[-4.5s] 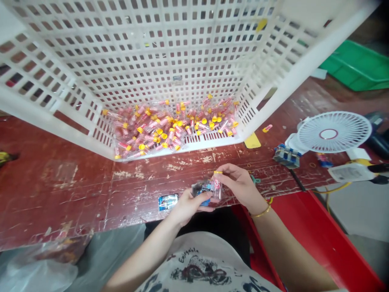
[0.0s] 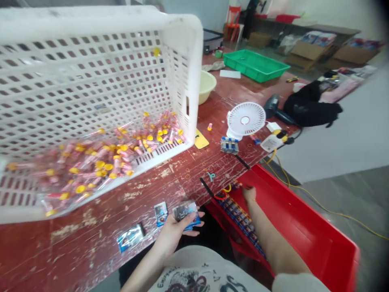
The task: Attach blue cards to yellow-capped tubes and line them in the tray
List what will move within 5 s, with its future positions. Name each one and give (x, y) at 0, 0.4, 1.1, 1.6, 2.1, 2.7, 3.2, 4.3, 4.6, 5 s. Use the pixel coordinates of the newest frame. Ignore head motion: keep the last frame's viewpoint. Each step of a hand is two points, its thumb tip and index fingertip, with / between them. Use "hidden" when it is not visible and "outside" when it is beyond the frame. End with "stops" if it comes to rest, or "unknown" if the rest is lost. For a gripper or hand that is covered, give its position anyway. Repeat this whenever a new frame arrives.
stack of blue cards: (187, 214) (170, 214) (157, 215) (156, 218) (159, 216) (162, 215) (159, 216) (164, 209) (165, 214) (166, 214)
yellow-capped tube: hidden hidden (166, 184) (165, 199) (169, 199) (169, 209) (179, 188) (175, 209) (180, 209) (181, 209)
left hand: (195, 214)/(197, 211) (177, 210)/(181, 211) (169, 216)/(167, 213) (166, 212)/(173, 208) (167, 205)/(174, 206) (170, 212)/(176, 209) (172, 217)/(173, 214) (174, 201)/(181, 202) (177, 210)/(179, 206) (178, 211)/(181, 206)
right hand: (244, 181)/(247, 180) (180, 154)/(179, 151) (169, 183)/(175, 177) (167, 190)/(170, 189) (173, 191)/(179, 187) (169, 206)/(174, 202) (181, 185)/(186, 181) (169, 228)/(176, 197) (174, 226)/(178, 199) (177, 227)/(180, 200)

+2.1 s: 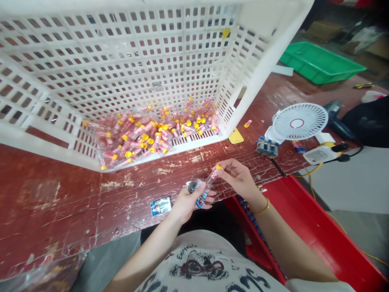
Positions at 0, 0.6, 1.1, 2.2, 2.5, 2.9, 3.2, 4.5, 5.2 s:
stack of blue cards: (196, 191) (201, 192) (197, 192) (205, 187) (205, 191) (205, 191) (209, 191) (212, 195) (189, 189)
yellow-capped tube: (211, 178) (211, 187) (226, 171) (212, 191) (217, 191) (217, 191) (218, 192) hidden hidden
left hand: (206, 184)/(209, 187) (212, 190)/(212, 190) (212, 195)/(208, 194) (217, 182)/(219, 185) (218, 190)/(217, 188) (220, 192)/(219, 189) (222, 190)/(222, 188) (222, 191)/(221, 190) (197, 184)/(199, 187)
right hand: (218, 172)/(222, 170) (213, 185)/(215, 183) (231, 169)/(235, 166) (206, 204)/(216, 179) (212, 204)/(219, 181) (213, 205)/(221, 182) (223, 194)/(225, 184) (268, 181)/(268, 180) (198, 130)/(200, 125)

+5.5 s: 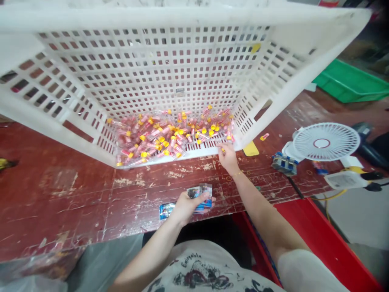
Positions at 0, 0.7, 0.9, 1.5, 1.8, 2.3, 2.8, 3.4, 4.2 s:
stack of blue cards: (200, 195) (198, 200) (200, 199) (205, 198) (210, 200) (230, 211) (231, 203) (203, 208) (197, 204)
yellow-capped tube: hidden (213, 185) (211, 192) (220, 195) (228, 198) (257, 212) (277, 222) stops
yellow-capped tube: hidden hidden hidden (220, 173) (220, 173) (220, 173) (220, 173) (222, 182) (212, 186)
left hand: (210, 193)/(210, 194) (214, 203)/(208, 201) (214, 195)/(214, 194) (220, 198)/(220, 195) (223, 197)/(224, 197) (243, 213)/(242, 213) (241, 202)/(241, 199) (215, 210)/(212, 204) (211, 209)/(207, 205)
right hand: (220, 150)/(217, 148) (215, 182)/(219, 177) (212, 195)/(213, 185) (210, 208)/(222, 187) (241, 194)/(242, 192) (292, 214)/(289, 215) (256, 216)/(258, 214) (223, 182)/(226, 172) (216, 192)/(218, 186)

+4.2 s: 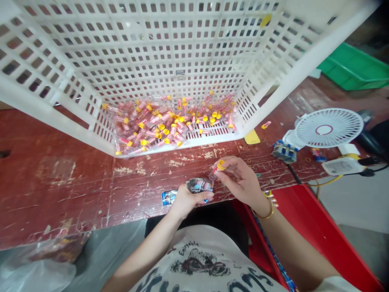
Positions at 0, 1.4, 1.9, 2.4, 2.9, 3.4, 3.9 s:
stack of blue cards: (200, 189) (197, 190) (197, 195) (190, 196) (164, 192) (173, 192) (179, 190)
yellow-capped tube: (216, 170) (266, 191) (273, 204) (278, 213) stops
yellow-capped tube: hidden hidden hidden hidden (181, 135) (180, 162) (185, 175)
left hand: (214, 192)/(209, 189) (209, 192)/(206, 188) (209, 193)/(205, 192) (200, 195)/(198, 194) (175, 189)/(176, 190) (186, 197)/(184, 195) (191, 186)/(194, 184)
right hand: (220, 176)/(222, 170) (277, 186)/(278, 186) (280, 201)/(280, 202) (291, 197)/(304, 196) (175, 140)/(178, 137) (184, 171)/(190, 157) (189, 186)/(192, 169)

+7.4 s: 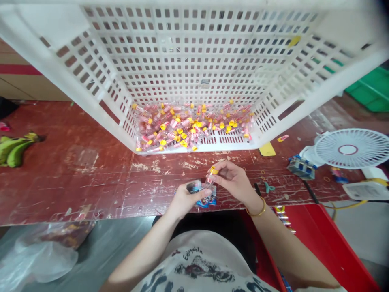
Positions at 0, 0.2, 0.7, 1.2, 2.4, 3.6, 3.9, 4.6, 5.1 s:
stack of blue cards: (198, 191) (197, 189) (200, 188) (203, 189) (190, 198) (173, 183) (162, 171) (120, 198) (141, 183)
yellow-capped tube: (210, 177) (209, 186) (215, 188) (222, 189) (295, 240) stops
yellow-capped tube: hidden hidden hidden hidden hidden (210, 141) (204, 151) (189, 169) (195, 170)
yellow-capped tube: hidden hidden hidden hidden hidden (161, 157) (161, 157) (136, 190) hidden
yellow-capped tube: hidden hidden hidden hidden hidden hidden hidden (161, 197) (159, 207)
left hand: (212, 191)/(208, 188) (212, 184)/(212, 184) (217, 187)/(214, 184) (215, 184)/(215, 182) (203, 197)/(201, 196) (181, 179)/(182, 180) (169, 166)/(169, 167) (129, 190)/(130, 191) (144, 177)/(147, 177)
right hand: (213, 178)/(216, 173) (212, 182)/(212, 177) (207, 202)/(216, 180) (214, 201)/(224, 179) (307, 224)/(316, 221) (208, 146)/(210, 138) (205, 151)/(204, 145) (186, 173)/(189, 165) (160, 210)/(155, 211)

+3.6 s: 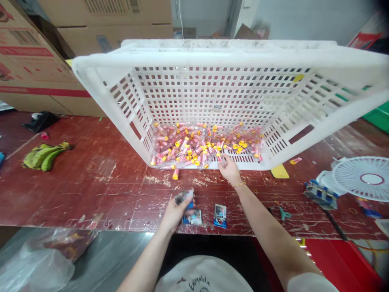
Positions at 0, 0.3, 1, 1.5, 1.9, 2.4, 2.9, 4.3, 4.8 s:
stack of blue cards: (185, 199) (175, 185) (135, 208) (154, 196) (148, 198) (189, 212) (202, 213) (217, 216) (241, 251)
yellow-capped tube: (221, 159) (215, 168) (201, 185) (207, 188) (213, 190) (220, 193) (216, 197) (254, 221) outside
yellow-capped tube: (176, 172) (176, 172) (149, 202) hidden hidden hidden hidden hidden hidden
yellow-capped tube: hidden hidden (171, 212) (169, 222) (172, 207) (203, 193) stops
left hand: (193, 195)/(193, 196) (182, 181)/(181, 182) (143, 201)/(143, 202) (157, 190)/(160, 190) (153, 192)/(155, 191) (201, 213)/(201, 213) (218, 216)/(215, 215) (227, 214)/(228, 210) (255, 254)/(250, 249)
right hand: (219, 163)/(221, 155) (217, 169)/(215, 163) (199, 189)/(201, 182) (170, 226)/(165, 226) (173, 210)/(168, 205) (219, 175)/(220, 187) (211, 188)/(222, 192) (250, 231)/(265, 215) outside

